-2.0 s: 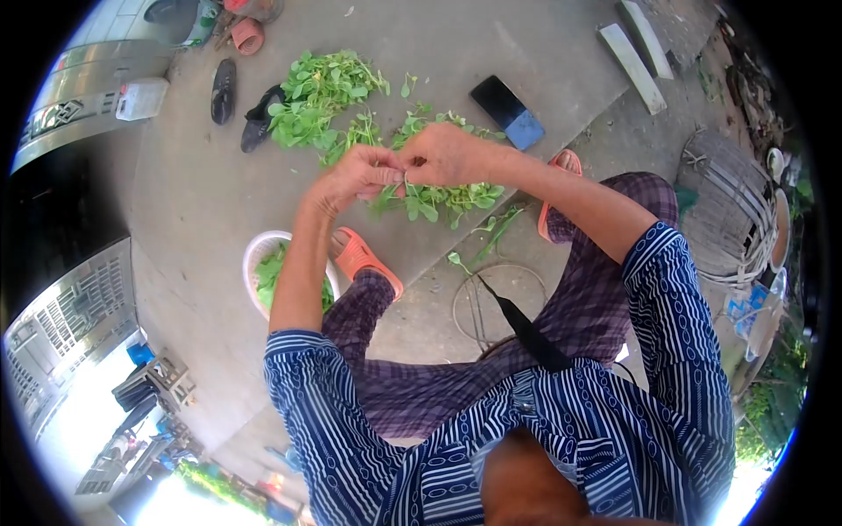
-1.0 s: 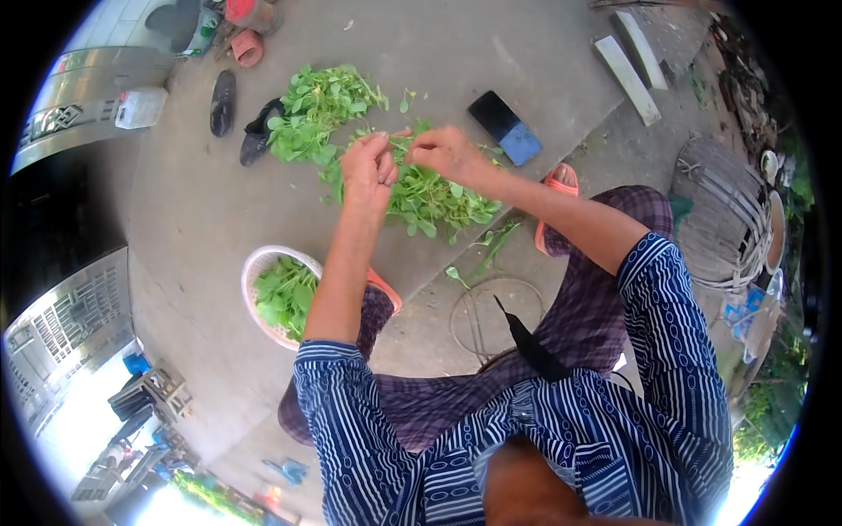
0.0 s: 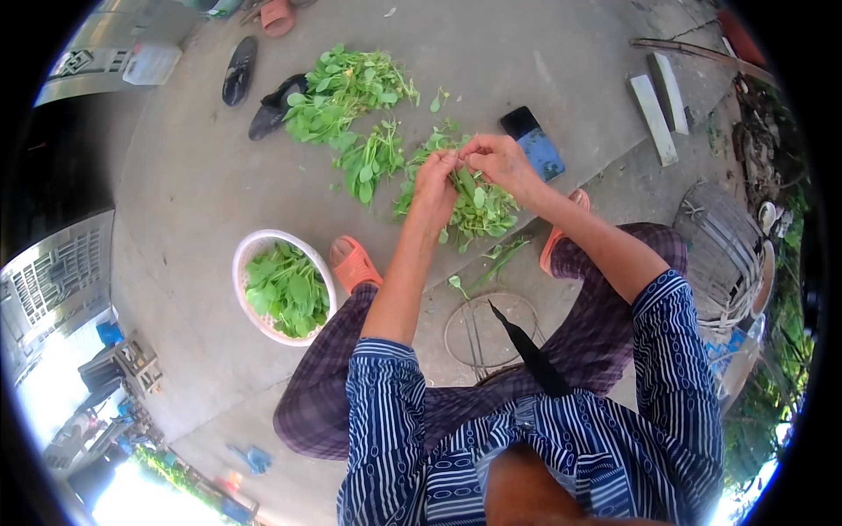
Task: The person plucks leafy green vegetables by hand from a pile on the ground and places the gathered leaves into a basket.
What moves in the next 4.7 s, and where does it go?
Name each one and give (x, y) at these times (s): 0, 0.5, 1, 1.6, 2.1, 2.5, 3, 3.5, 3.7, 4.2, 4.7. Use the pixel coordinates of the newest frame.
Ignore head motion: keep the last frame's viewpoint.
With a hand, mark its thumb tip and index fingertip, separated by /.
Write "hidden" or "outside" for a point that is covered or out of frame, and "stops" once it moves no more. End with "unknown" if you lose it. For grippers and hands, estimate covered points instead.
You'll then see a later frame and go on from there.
small bunch of leafy greens: (374, 158) (384, 143) (372, 165) (413, 215) (429, 205) (382, 190) (416, 180) (388, 183) (378, 185) (411, 176) (416, 179)
left hand: (451, 152)/(455, 151) (388, 149)/(378, 148) (370, 155)/(368, 155) (421, 220)/(418, 211) (443, 211)/(434, 206) (391, 157)/(394, 163) (414, 152)/(408, 158) (385, 148)/(389, 155) (373, 149)/(382, 156) (405, 146)/(405, 149) (408, 146)/(412, 151)
right hand: (470, 160)/(464, 160) (471, 161)/(460, 166) (471, 153)/(462, 151) (454, 200)/(452, 196) (452, 212)/(453, 202) (458, 177)/(456, 167) (448, 184)/(441, 176) (468, 147)/(457, 149) (459, 150)/(458, 147) (445, 163)/(450, 177) (456, 176)/(464, 181)

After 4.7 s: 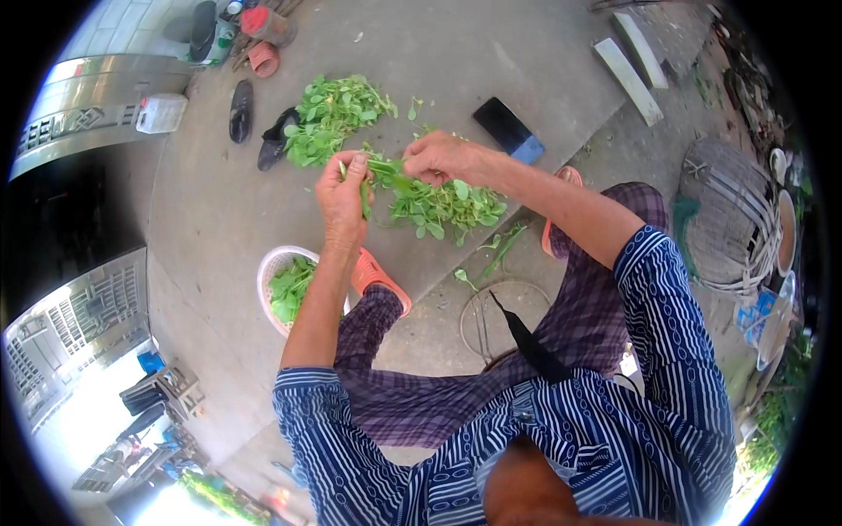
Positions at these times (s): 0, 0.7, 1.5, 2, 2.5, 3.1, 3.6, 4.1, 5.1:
small bunch of leafy greens: (368, 181) (289, 296) hidden hidden hidden hidden hidden hidden hidden
bunch of broad-leaved greens: hidden (343, 186) (348, 167) (339, 185) (397, 193) (369, 181) (354, 192) (389, 212) (385, 231)
left hand: (361, 156)/(366, 158) (282, 278)/(278, 277) (360, 174)/(354, 172) (352, 172)/(350, 166) (399, 173)/(400, 169) (378, 175)/(372, 176) (374, 168)/(389, 159) (401, 200)/(403, 191) (390, 225)/(391, 231)
right hand: (407, 173)/(416, 175) (439, 168)/(428, 157) (436, 183)/(445, 181) (427, 178)/(433, 173) (407, 156)/(414, 158) (438, 179)/(446, 176) (395, 169)/(396, 174) (398, 175)/(404, 176) (405, 204)/(412, 203)

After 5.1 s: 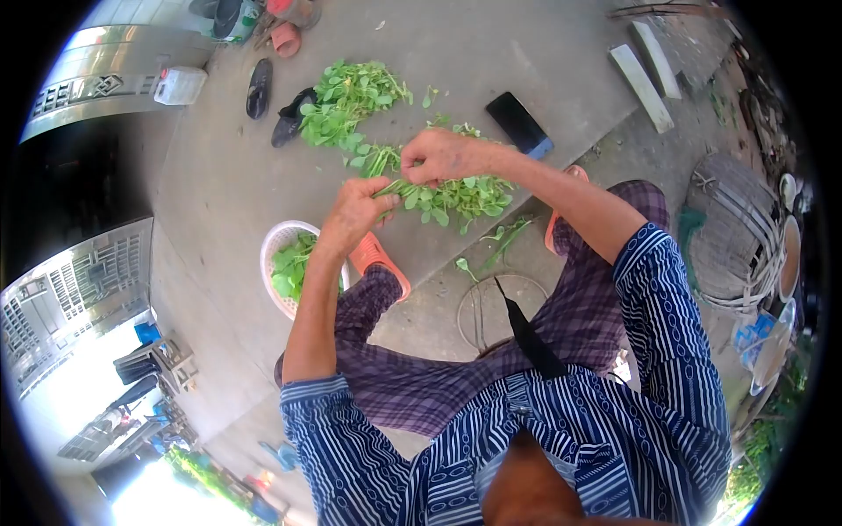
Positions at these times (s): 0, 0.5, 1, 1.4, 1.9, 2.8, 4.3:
bunch of broad-leaved greens: (391, 189) (381, 182) (387, 183) (369, 206) (364, 195) (378, 183) (371, 173)
left hand: (397, 200)/(397, 206) (382, 193)/(382, 189) (392, 193)/(389, 185) (373, 174)/(381, 173) (348, 165)/(360, 157) (373, 157)/(371, 145) (360, 156)/(362, 153)
right hand: (413, 180)/(420, 181) (405, 173)/(409, 183) (414, 184)/(421, 188) (418, 153)/(412, 145) (410, 162)/(416, 169) (396, 200)/(391, 182) (393, 168)/(398, 189)

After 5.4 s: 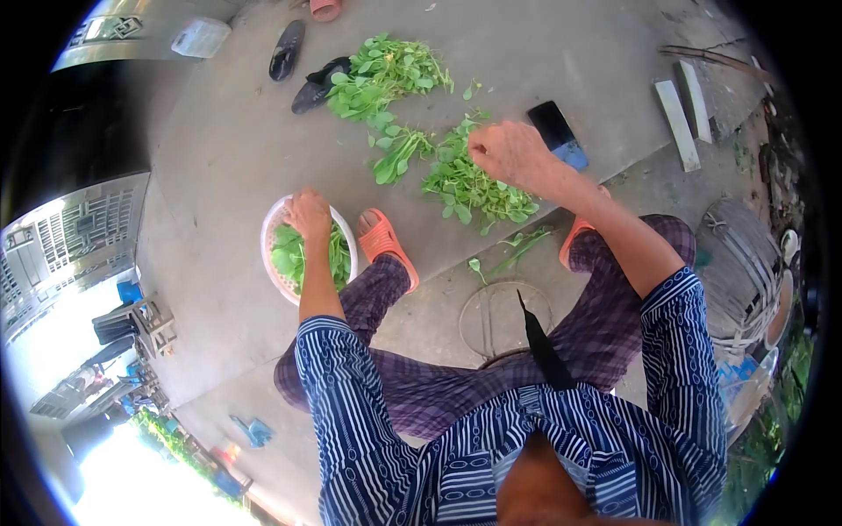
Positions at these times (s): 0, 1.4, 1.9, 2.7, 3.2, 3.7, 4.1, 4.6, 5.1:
bunch of long-stemmed greens: (399, 151) (433, 167) (418, 156) (394, 165) (397, 166) (410, 170) (390, 174) (424, 189) (426, 187)
left hand: (315, 199)/(308, 194) (416, 169)/(423, 164) (428, 157)/(412, 150) (411, 179)/(394, 170) (409, 172)/(388, 160) (420, 177)/(406, 160) (404, 179)/(387, 172) (437, 206)/(429, 185) (429, 183)/(425, 183)
right hand: (479, 149)/(484, 151) (472, 124)/(468, 133) (473, 131)/(472, 134) (512, 83)/(507, 87) (476, 147)/(457, 144) (471, 163)/(483, 169) (480, 127)/(483, 144) (464, 156)/(467, 163) (459, 163)/(470, 172)

